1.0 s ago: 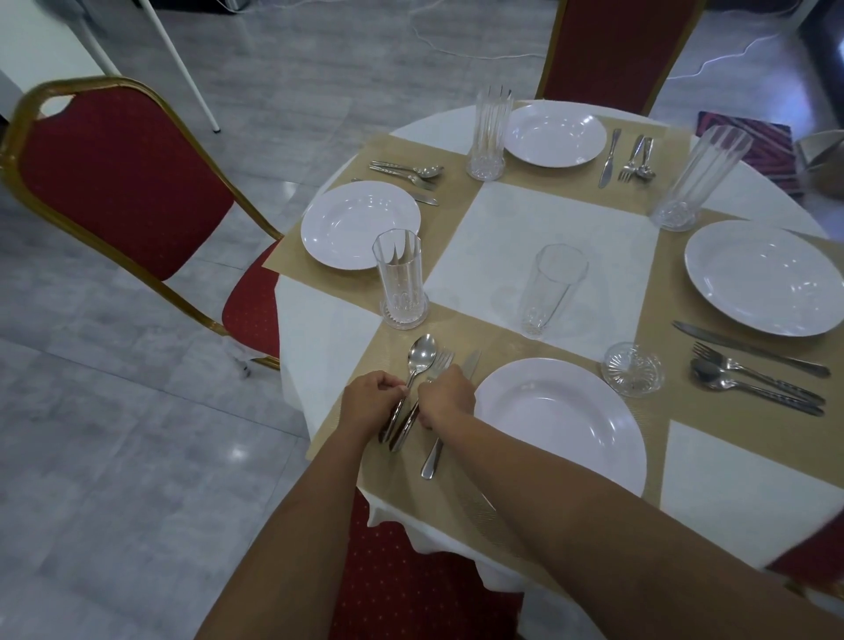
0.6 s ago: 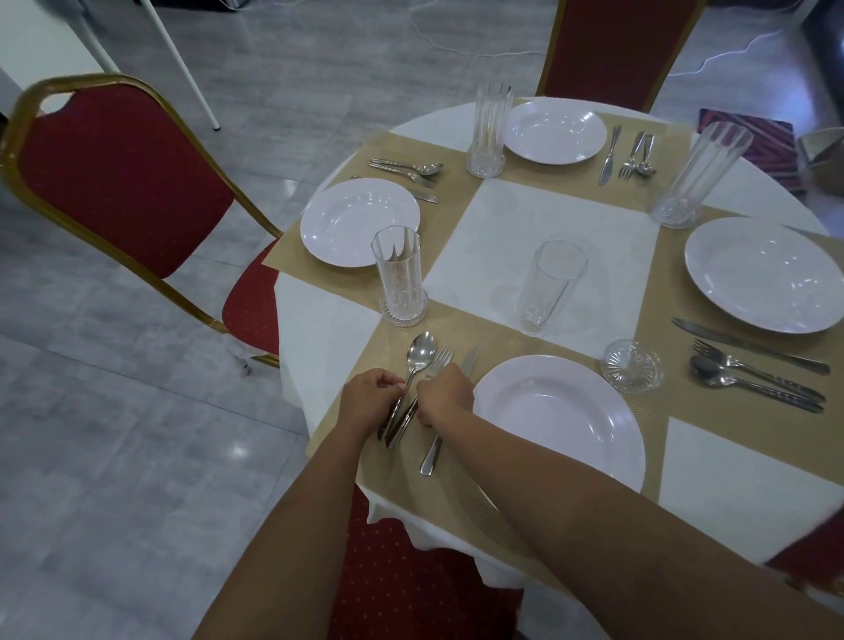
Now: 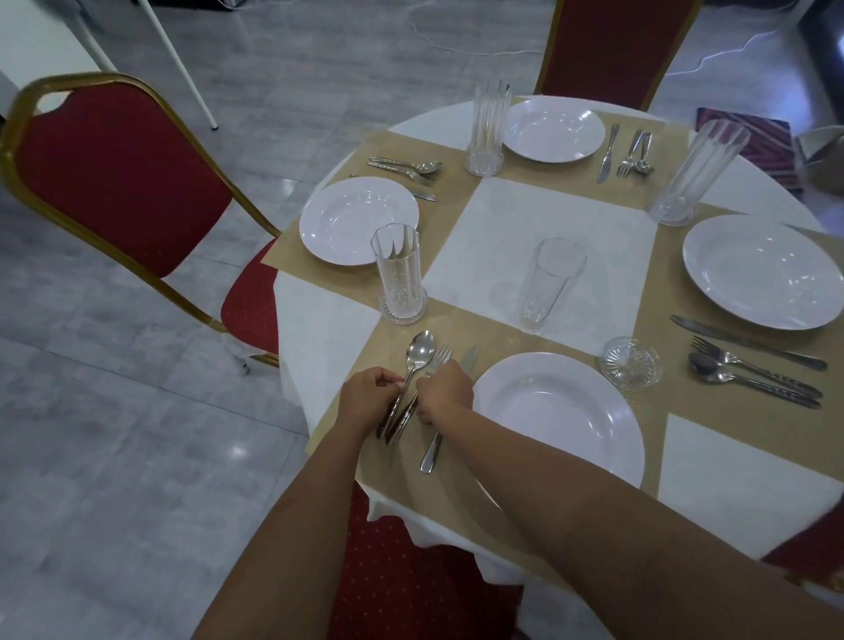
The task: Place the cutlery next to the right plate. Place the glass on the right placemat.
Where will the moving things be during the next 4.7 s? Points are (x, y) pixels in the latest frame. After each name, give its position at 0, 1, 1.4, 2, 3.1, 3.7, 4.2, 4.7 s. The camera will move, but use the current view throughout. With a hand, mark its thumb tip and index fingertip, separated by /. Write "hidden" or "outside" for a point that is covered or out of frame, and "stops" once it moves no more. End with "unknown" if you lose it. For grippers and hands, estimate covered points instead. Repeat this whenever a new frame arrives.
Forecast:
tall clear drinking glass: (549, 284) (549, 284) (549, 284) (548, 281) (643, 297) (706, 390) (677, 339) (650, 328)
left hand: (403, 386)/(403, 383) (363, 411)/(361, 392) (459, 504)/(446, 472) (481, 508)/(454, 488) (522, 557)/(486, 514) (635, 600)/(601, 543) (681, 570)/(646, 526) (676, 550)/(636, 513)
right hand: (429, 383)/(434, 375) (486, 368)/(482, 368) (543, 375)/(550, 372) (526, 323)/(573, 292) (623, 321)/(659, 301) (693, 424)/(729, 390) (666, 371)/(697, 341) (642, 358)/(666, 328)

